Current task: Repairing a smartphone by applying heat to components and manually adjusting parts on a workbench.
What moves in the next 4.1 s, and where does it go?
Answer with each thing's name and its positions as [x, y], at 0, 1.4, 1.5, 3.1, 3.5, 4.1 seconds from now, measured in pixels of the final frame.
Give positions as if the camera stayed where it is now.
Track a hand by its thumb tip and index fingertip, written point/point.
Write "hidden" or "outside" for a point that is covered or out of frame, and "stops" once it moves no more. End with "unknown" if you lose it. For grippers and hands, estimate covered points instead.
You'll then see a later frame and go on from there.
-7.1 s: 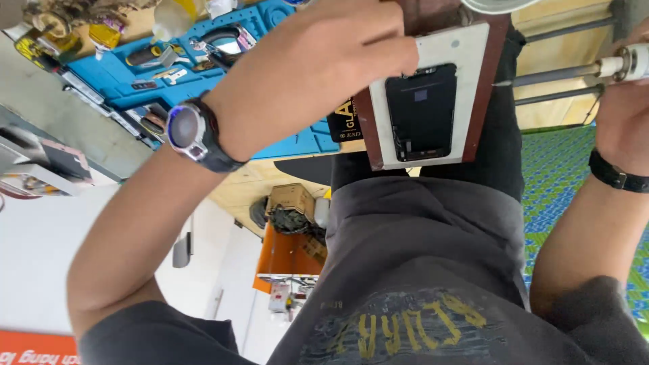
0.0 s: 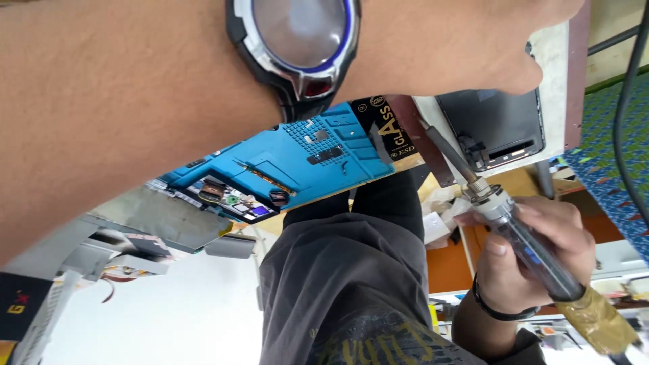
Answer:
soldering iron with yellow-taped handle: [527, 248] [516, 227] [520, 226] [502, 231] [494, 229] outside
left hand: [423, 23]/[449, 39] [458, 20]/[464, 39] [454, 21]/[461, 38] [482, 39]/[469, 50] unknown
right hand: [493, 236]/[529, 215] [482, 220]/[515, 190] [483, 218]/[518, 188] [474, 226]/[495, 209] [464, 222]/[484, 202] [608, 267]/[627, 238]

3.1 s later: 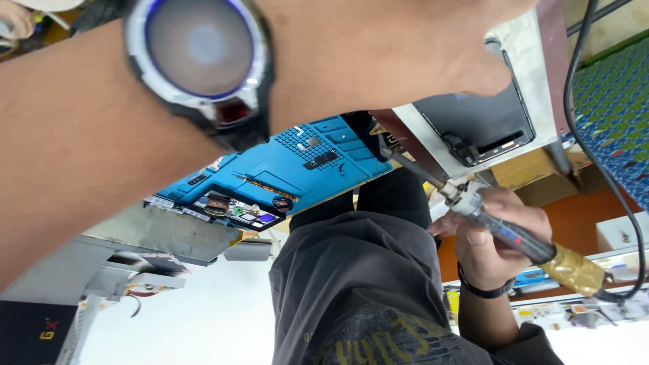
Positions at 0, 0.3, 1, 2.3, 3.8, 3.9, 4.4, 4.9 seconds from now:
soldering iron with yellow-taped handle: [502, 231] [493, 230] outside hidden [313, 219] [314, 215] [293, 229] [288, 224]
right hand: [473, 228]/[493, 210] [463, 225]/[481, 203] [611, 263]/[629, 232] outside [488, 26]/[507, 26] [489, 25]/[506, 28] [489, 36]/[501, 38] [509, 20]/[517, 19]

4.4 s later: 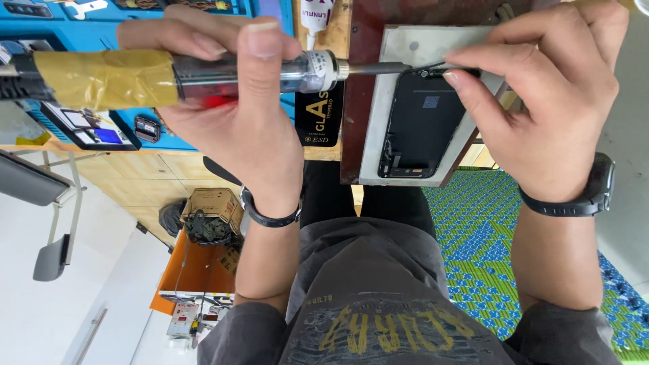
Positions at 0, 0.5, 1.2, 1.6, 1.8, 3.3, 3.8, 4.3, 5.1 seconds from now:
soldering iron with yellow-taped handle: [218, 78] [210, 72] [220, 89] [217, 88] [215, 88] [209, 86] [212, 86] [215, 96] [216, 102]
left hand: [277, 20]/[208, 56] [231, 42]/[202, 51] [226, 38]/[198, 50] [223, 35]/[191, 47] [221, 35]/[194, 46] [213, 28]/[202, 69] [219, 31]/[189, 60] [219, 44]/[145, 62] [221, 52]/[149, 67]
right hand: [450, 53]/[456, 60] [463, 53]/[470, 54] [449, 52]/[463, 57] [451, 54]/[450, 55] [463, 42]/[445, 59] [457, 36]/[458, 59] [435, 50]/[449, 58] [435, 51]/[453, 54] [433, 56]/[457, 49]

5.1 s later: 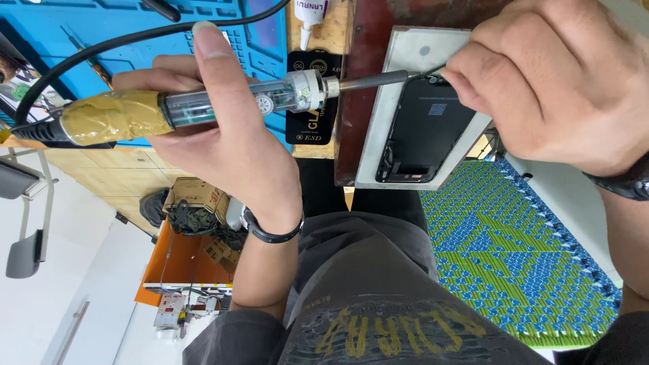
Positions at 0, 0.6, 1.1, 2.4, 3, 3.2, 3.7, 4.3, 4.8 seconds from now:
soldering iron with yellow-taped handle: [203, 107] [202, 118] [201, 124] [196, 129] [197, 128] [206, 134] [216, 148] [210, 151] [200, 156]
left hand: [209, 52]/[119, 63] [198, 61]/[153, 87] [201, 72]/[136, 92] [197, 76]/[128, 90] [199, 80]/[121, 98] [204, 84]/[106, 128] [208, 102]/[167, 113] [202, 102]/[167, 129] [195, 111]/[134, 127]
right hand: [454, 60]/[478, 51] [457, 52]/[476, 46] [459, 47]/[470, 45] [449, 68]/[440, 86] [470, 61]/[458, 56] [467, 63]/[469, 91] [465, 64]/[459, 53] [455, 81]/[463, 71] [459, 88]/[456, 53]

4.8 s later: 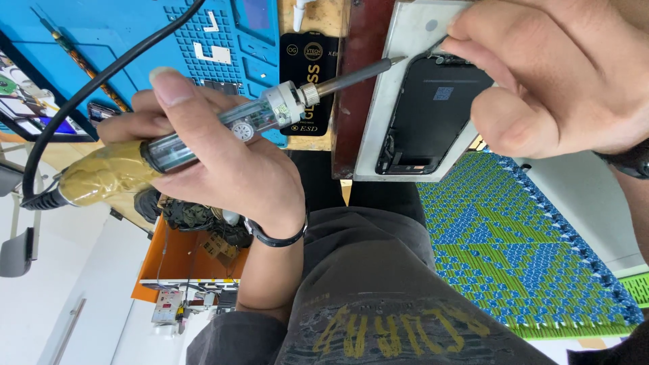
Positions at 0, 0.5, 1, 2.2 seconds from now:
soldering iron with yellow-taped handle: [188, 146] [211, 158] [208, 165] [206, 187]
left hand: [179, 93]/[112, 115] [189, 95]/[192, 137] [185, 110]/[185, 160] [139, 198]/[177, 188]
right hand: [476, 65]/[471, 27] [451, 47]/[473, 82] [447, 44]/[480, 77] [487, 88]/[476, 49]

